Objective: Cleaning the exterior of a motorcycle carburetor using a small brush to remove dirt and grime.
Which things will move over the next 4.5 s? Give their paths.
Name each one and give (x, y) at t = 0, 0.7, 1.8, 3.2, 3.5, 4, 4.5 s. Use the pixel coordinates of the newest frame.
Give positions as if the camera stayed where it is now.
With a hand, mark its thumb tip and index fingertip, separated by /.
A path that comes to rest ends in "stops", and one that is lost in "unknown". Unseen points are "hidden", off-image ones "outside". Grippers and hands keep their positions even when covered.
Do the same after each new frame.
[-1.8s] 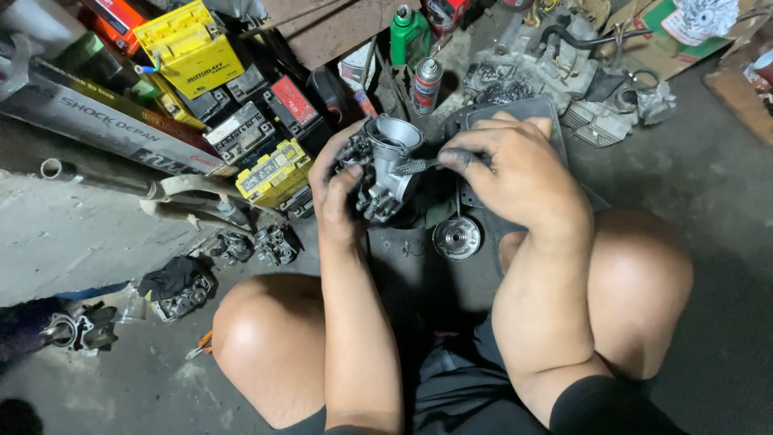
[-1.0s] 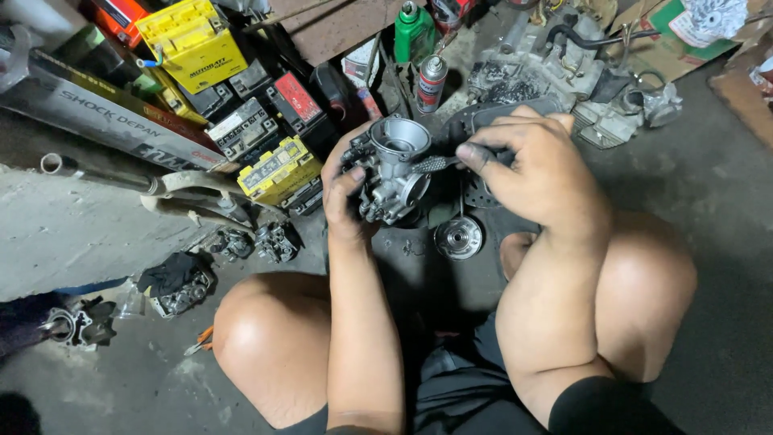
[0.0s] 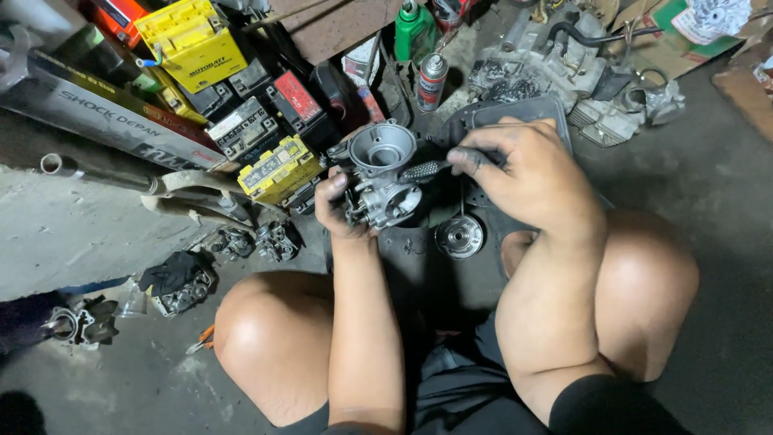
silver motorcycle carburetor: (382, 178) (372, 175) (369, 174) (380, 176) (363, 178) (379, 176) (392, 170)
small dark toothbrush: (447, 163) (434, 167) (437, 170) (437, 156) (440, 145) (428, 152) (431, 156)
left hand: (338, 182)/(353, 158) (346, 180)/(360, 160) (351, 171)/(365, 156) (348, 169)/(362, 162) (339, 168)/(354, 162) (342, 167)/(356, 165) (348, 167)/(361, 153)
right hand: (461, 157)/(465, 172) (445, 161)/(448, 173) (450, 163)/(449, 180) (435, 152)/(445, 153) (440, 145)/(448, 148) (427, 149)/(434, 155) (432, 150)/(442, 160)

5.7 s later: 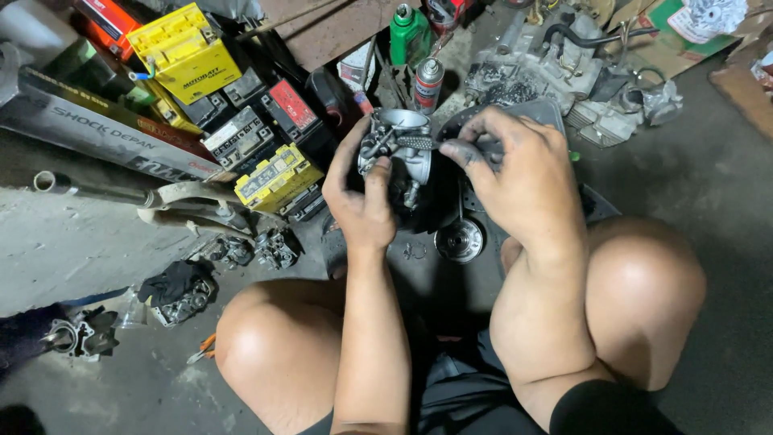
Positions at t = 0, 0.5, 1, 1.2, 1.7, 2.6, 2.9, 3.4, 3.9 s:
silver motorcycle carburetor: (395, 160) (393, 160) (384, 164) (355, 158) (349, 165) (348, 164) (361, 166) (370, 167) (371, 170)
small dark toothbrush: (440, 145) (452, 147) (437, 148) (453, 132) (444, 130) (424, 126) (407, 143) (430, 135) (435, 144)
left hand: (383, 170)/(368, 124) (377, 169)/(362, 125) (358, 167)/(350, 125) (331, 164)/(321, 133) (295, 160)/(308, 157) (301, 171)/(313, 146) (318, 152)/(328, 158) (332, 155)/(339, 140) (329, 160)/(335, 142)
right hand: (452, 151)/(470, 140) (464, 152)/(478, 143) (451, 153)/(463, 143) (466, 134)/(470, 131) (421, 173)/(419, 160) (436, 125)/(422, 123) (416, 145)/(412, 142) (442, 137)/(435, 136) (445, 142)/(437, 144)

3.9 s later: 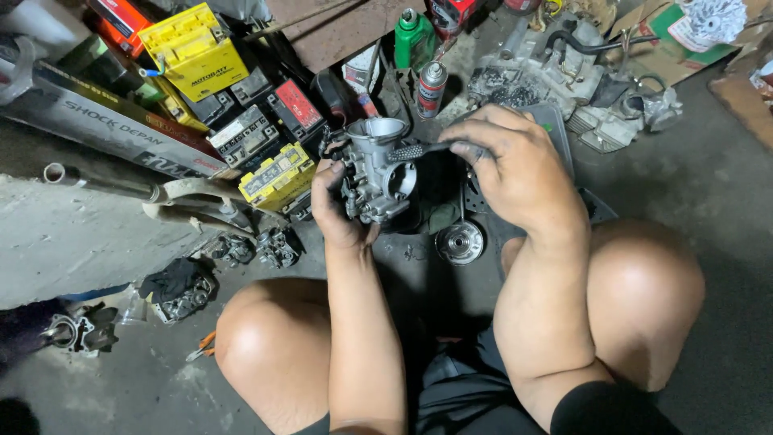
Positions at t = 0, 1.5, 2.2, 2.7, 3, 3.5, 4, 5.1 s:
silver motorcycle carburetor: (376, 170) (375, 170) (369, 172) (376, 172) (373, 177) (369, 177) (361, 178) (359, 180)
small dark toothbrush: (440, 145) (439, 144) (433, 142) (426, 145) (436, 145) (426, 149) (438, 138) (420, 164)
left hand: (334, 160)/(340, 143) (333, 169)/(347, 141) (325, 172)/(342, 142) (329, 172)/(350, 146) (328, 172)/(349, 155) (328, 169)/(361, 143) (326, 166)/(367, 139) (328, 164)/(376, 129)
right hand: (450, 143)/(442, 145) (444, 151)/(442, 145) (459, 153)/(439, 135) (446, 153)/(428, 140) (452, 153)/(437, 136) (444, 154)/(427, 143) (465, 147)/(443, 131) (439, 166)/(421, 158)

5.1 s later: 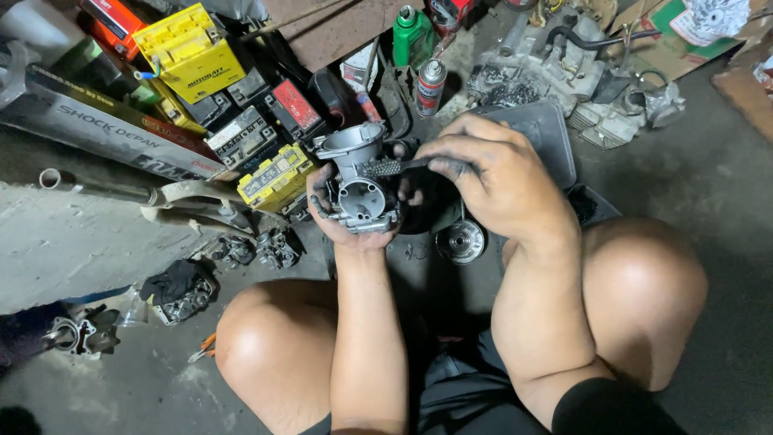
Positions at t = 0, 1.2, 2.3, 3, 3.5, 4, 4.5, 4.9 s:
silver motorcycle carburetor: (358, 179) (357, 181) (347, 195) (372, 207) (366, 202) (335, 191) (341, 189) (370, 211)
small dark toothbrush: (419, 163) (422, 164) (433, 143) (452, 130) (448, 137) (435, 142) (424, 146) (445, 139)
left hand: (327, 163)/(375, 128) (341, 172)/(386, 140) (324, 204)/(358, 179) (325, 215)/(359, 189) (323, 219)/(358, 192) (306, 226)/(343, 198) (341, 215)/(389, 175) (344, 219)/(391, 178)
right hand: (438, 165)/(420, 156) (441, 171)/(425, 157) (457, 151)/(433, 138) (461, 141)/(452, 129) (464, 147)/(457, 138) (428, 151)/(421, 152) (432, 153)/(429, 139) (449, 139)/(442, 139)

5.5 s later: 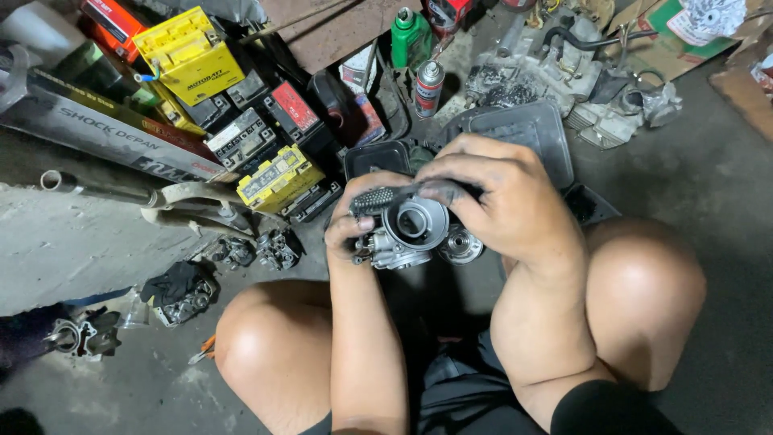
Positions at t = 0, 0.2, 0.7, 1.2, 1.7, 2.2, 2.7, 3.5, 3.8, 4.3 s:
silver motorcycle carburetor: (405, 230) (404, 226) (406, 229) (405, 229) (398, 223) (402, 221) (397, 210) (404, 206) stops
small dark toothbrush: (413, 190) (428, 170) (417, 186) (424, 179) (431, 168) (430, 165) (423, 157) (436, 144) stops
left hand: (363, 227)/(406, 184) (361, 226)/(401, 177) (365, 225)/(412, 185) (362, 229)/(406, 184) (358, 221)/(401, 184) (362, 220)/(404, 182) (360, 212)/(400, 164) (364, 216)/(390, 167) stops
right hand: (435, 192)/(421, 178) (448, 176)/(439, 161) (444, 186)/(427, 177) (443, 182)/(429, 171) (454, 171)/(436, 162) (448, 164)/(429, 159) (447, 161)/(422, 150) (448, 154)/(433, 144) (451, 152)/(431, 145) (455, 153)/(434, 142)

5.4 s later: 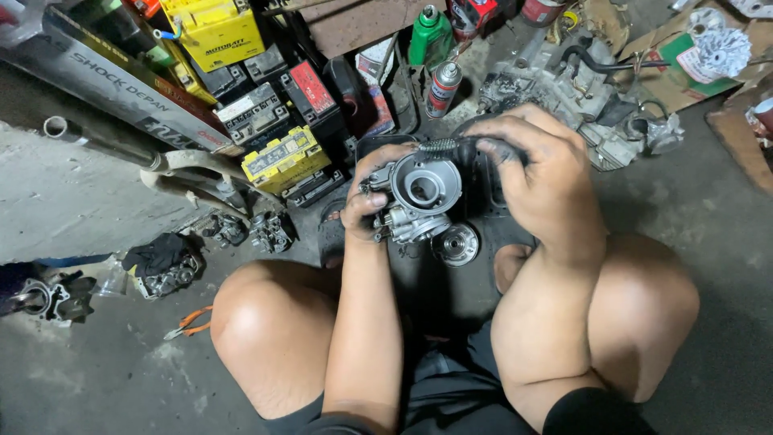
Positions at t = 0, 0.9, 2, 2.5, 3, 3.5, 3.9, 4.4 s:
silver motorcycle carburetor: (414, 196) (410, 199) (434, 202) (450, 205) (460, 214) (456, 216) (439, 225) (434, 223)
small dark toothbrush: (472, 140) (465, 141) (486, 156) (507, 157) (506, 170) (504, 163) (476, 177) (453, 166)
left hand: (376, 204)/(410, 152) (371, 201)/(411, 155) (397, 191)/(439, 163) (415, 192)/(459, 168) (428, 201)/(469, 177) (424, 205)/(466, 182) (401, 211)/(445, 188) (395, 211)/(445, 190)
right hand: (488, 146)/(471, 134) (479, 149)/(466, 133) (501, 168)/(485, 149) (526, 167)/(511, 146) (527, 181)/(506, 165) (520, 171)/(503, 159) (500, 179)/(475, 174) (475, 167)/(453, 160)

